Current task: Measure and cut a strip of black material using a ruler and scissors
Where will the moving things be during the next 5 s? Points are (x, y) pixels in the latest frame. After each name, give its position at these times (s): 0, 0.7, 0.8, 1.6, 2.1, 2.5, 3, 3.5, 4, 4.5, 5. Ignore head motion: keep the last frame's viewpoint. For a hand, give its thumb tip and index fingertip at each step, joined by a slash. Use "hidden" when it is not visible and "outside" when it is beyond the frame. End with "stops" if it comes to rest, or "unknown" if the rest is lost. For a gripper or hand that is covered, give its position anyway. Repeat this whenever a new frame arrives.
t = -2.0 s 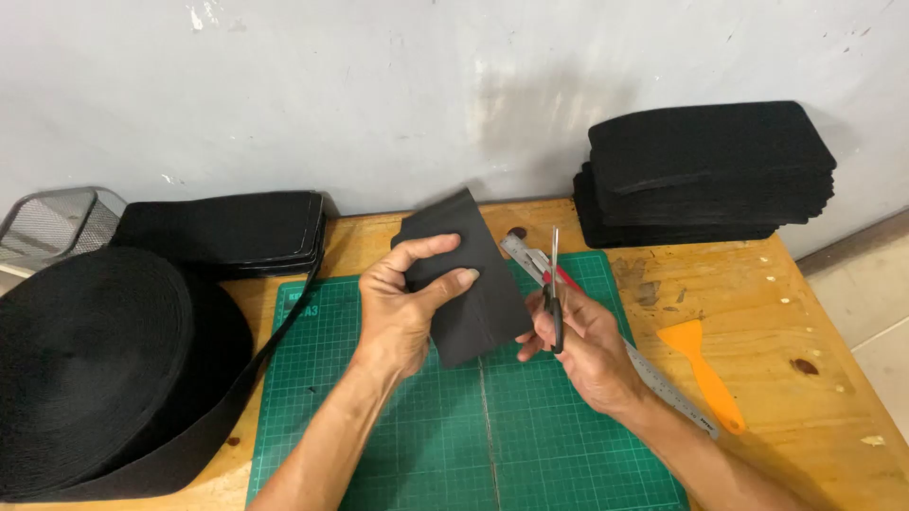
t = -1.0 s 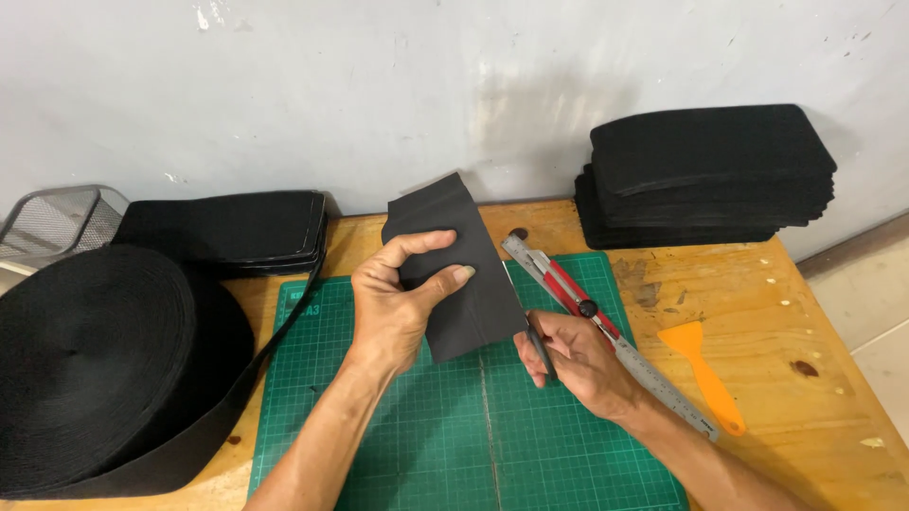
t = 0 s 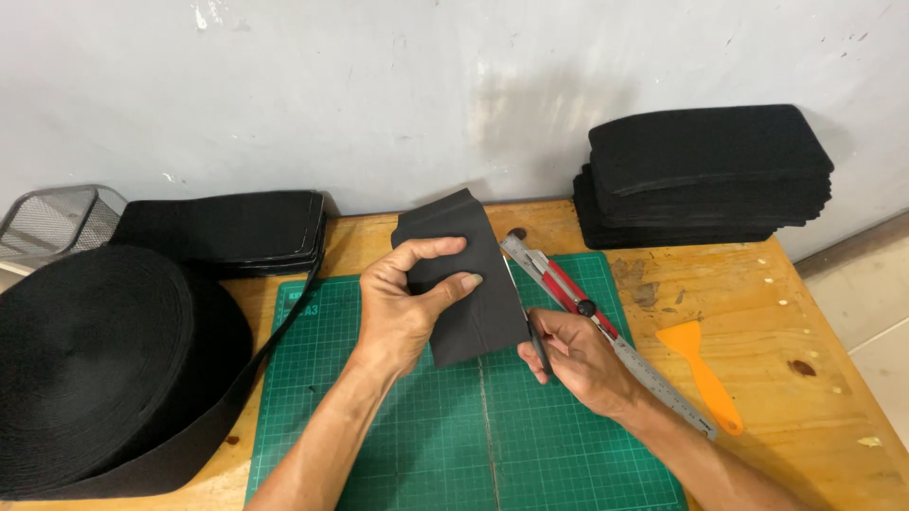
black rectangular strip of material: (464, 278) (464, 278) (460, 277) (465, 277) (468, 278) (473, 283) (476, 286) (479, 290) (451, 274) stops
left hand: (475, 278)/(458, 238) (473, 276)/(456, 237) (472, 276)/(455, 236) (474, 278)/(457, 239) (477, 280)/(460, 241) (481, 284)/(467, 245) (484, 287)/(470, 247) (486, 283)/(468, 244) (459, 265)/(439, 231) (471, 272)/(450, 236) (475, 277)/(456, 241)
right hand: (519, 343)/(532, 363) (519, 342)/(530, 363) (520, 349)/(531, 363) (519, 341)/(530, 359) (517, 344)/(529, 358) (518, 337)/(532, 360) (521, 331)/(532, 357) (519, 339)/(537, 326) (519, 354)/(529, 360) stops

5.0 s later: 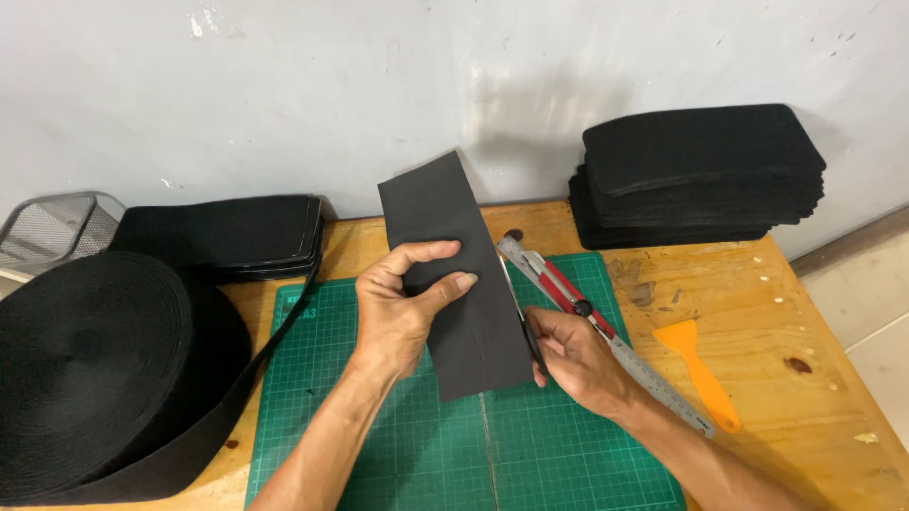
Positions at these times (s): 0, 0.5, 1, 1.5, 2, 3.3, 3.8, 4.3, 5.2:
black rectangular strip of material: (453, 278) (458, 283) (460, 285) (468, 289) (454, 277) (478, 289) (452, 293) (460, 303) (469, 312)
black-handled scissors: (521, 314) (524, 314) (524, 311) (525, 306) (522, 307) (553, 284) (543, 288) (520, 313) (521, 311)
left hand: (471, 279)/(452, 243) (477, 283)/(462, 248) (484, 290)/(470, 255) (491, 295)/(478, 258) (468, 276)/(452, 240) (493, 294)/(476, 254) (461, 269)/(443, 237) (465, 275)/(449, 242) (478, 284)/(463, 250)
right hand: (523, 342)/(527, 361) (526, 344)/(525, 359) (520, 344)/(524, 360) (531, 341)/(521, 359) (519, 345)/(523, 367) (534, 311)/(537, 321) (530, 311)/(534, 327) (515, 341)/(524, 360) (519, 343)/(521, 357)

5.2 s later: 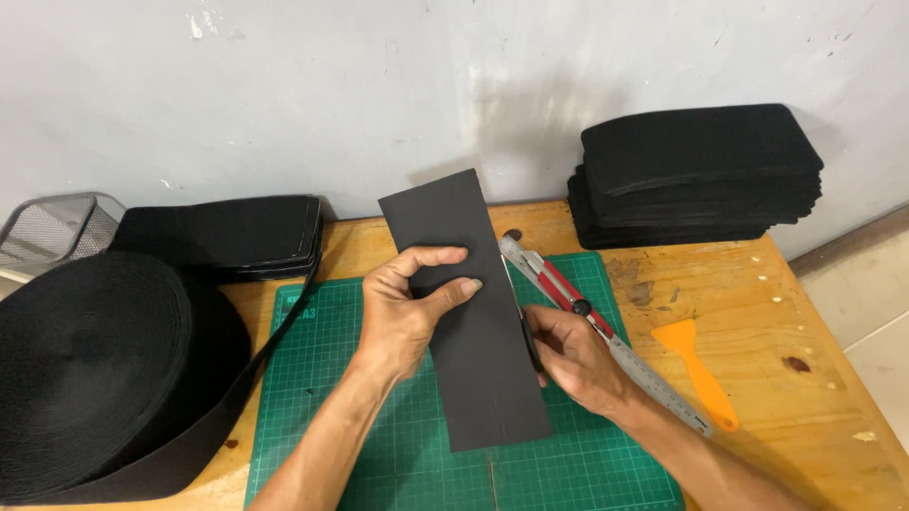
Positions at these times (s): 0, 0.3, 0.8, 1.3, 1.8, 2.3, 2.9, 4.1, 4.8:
black rectangular strip of material: (467, 312) (466, 312) (469, 318) (471, 317) (474, 315) (467, 343) (476, 350) (483, 352) (483, 344)
black-handled scissors: (520, 311) (520, 312) (522, 313) (521, 309) (535, 295) (515, 323) (517, 313) (520, 306) (533, 303)
left hand: (476, 284)/(462, 250) (475, 282)/(461, 249) (482, 288)/(467, 255) (480, 287)/(467, 255) (483, 286)/(468, 253) (461, 272)/(447, 250) (474, 281)/(458, 256) (481, 287)/(466, 258) (482, 281)/(465, 257)
right hand: (518, 343)/(519, 357) (516, 340)/(523, 360) (515, 337)/(525, 362) (514, 332)/(520, 356) (529, 312)/(532, 337) (507, 364)/(521, 350) (517, 336)/(532, 361) (516, 333)/(522, 357) (519, 334)/(532, 336)

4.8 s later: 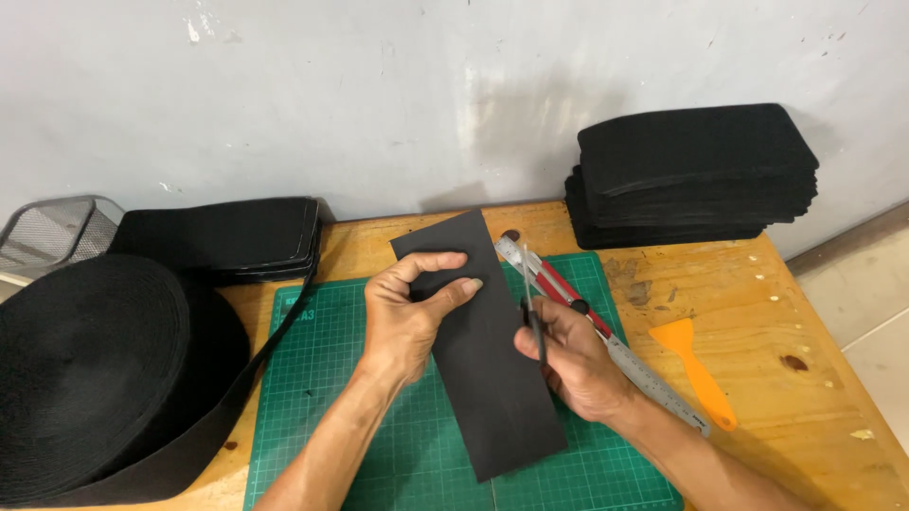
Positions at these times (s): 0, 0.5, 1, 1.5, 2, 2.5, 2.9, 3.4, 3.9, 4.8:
black rectangular strip of material: (480, 345) (475, 365) (482, 375) (488, 380) (492, 388) (493, 394) (491, 395) (493, 400) (487, 401) (408, 375)
black-handled scissors: (530, 304) (529, 303) (512, 311) (515, 313) (517, 309) (519, 304) (520, 306) (520, 305) (519, 305) (562, 276)
left hand: (478, 283)/(462, 259) (463, 277)/(443, 254) (472, 286)/(454, 262) (477, 291)/(461, 266) (484, 295)/(467, 270) (489, 300)/(474, 274) (489, 301)/(474, 273) (492, 303)/(477, 276) (490, 305)/(477, 278) (413, 275)/(405, 244)
right hand: (516, 336)/(530, 337) (512, 326)/(520, 336) (513, 341)/(513, 359) (517, 340)/(509, 358) (513, 340)/(517, 359) (512, 333)/(515, 353) (516, 330)/(522, 354) (518, 328)/(528, 354) (514, 330)/(525, 353) (551, 308)/(559, 326)

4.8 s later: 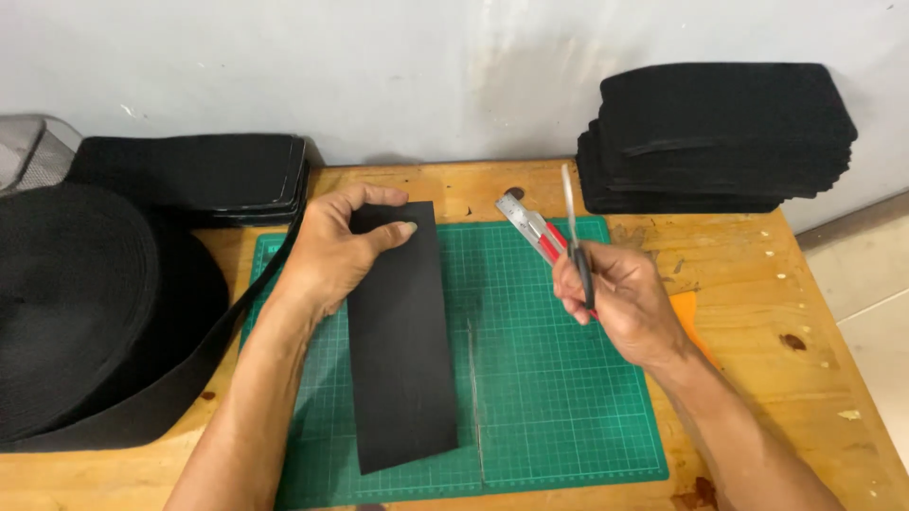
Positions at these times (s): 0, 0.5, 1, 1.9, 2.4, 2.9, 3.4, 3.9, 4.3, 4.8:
black rectangular strip of material: (399, 335) (391, 330) (410, 336) (416, 333) (464, 359) (466, 367) (437, 306) (440, 294) (452, 310) (455, 308)
black-handled scissors: (574, 238) (571, 235) (501, 269) (519, 245) (548, 237) (554, 226) (561, 218) (567, 222) (585, 232) (597, 236)
left hand: (409, 228)/(402, 193) (401, 232)/(396, 181) (479, 242)/(465, 209) (397, 244)/(371, 206) (477, 263)/(472, 245) (468, 239)/(471, 257) (441, 208)/(446, 211) (411, 241)/(371, 188) (404, 277)/(379, 217) (388, 274)/(387, 237)
right hand: (558, 272)/(565, 292) (545, 278)/(555, 285) (512, 302)/(544, 272) (508, 298)/(525, 269) (529, 273)/(562, 241) (538, 264)/(572, 241) (537, 256)/(563, 242) (571, 261)/(592, 244) (603, 270)/(618, 261) (599, 264)/(595, 255)

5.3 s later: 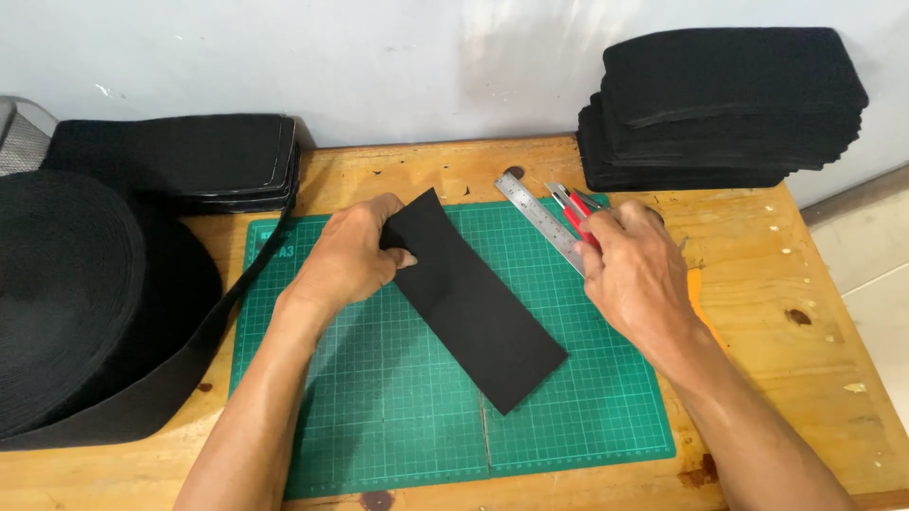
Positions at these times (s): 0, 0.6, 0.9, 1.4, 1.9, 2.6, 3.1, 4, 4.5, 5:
black rectangular strip of material: (466, 301) (469, 297) (469, 298) (468, 306) (477, 322) (483, 333) (488, 337) (500, 357) (500, 357) (490, 355)
steel ruler: (575, 255) (563, 267) (567, 286) (526, 270) (520, 282) (514, 293) (489, 307) (473, 287) (455, 320) (442, 305)
left hand: (405, 263)/(406, 233) (415, 254)/(416, 205) (416, 250)/(415, 201) (412, 239)/(390, 176) (410, 280)/(399, 229) (405, 265)/(409, 251) (405, 302)/(413, 232) (416, 316)/(437, 297) (402, 344)/(405, 319) (386, 322)/(397, 330)
right hand: (582, 247)/(586, 230) (575, 284)/(582, 259) (574, 290)/(582, 268) (549, 272)/(544, 284) (537, 282)/(528, 279) (531, 285)/(524, 288) (531, 291)/(535, 265) (570, 248)/(578, 237) (610, 338)/(602, 333) (582, 295)/(571, 273)

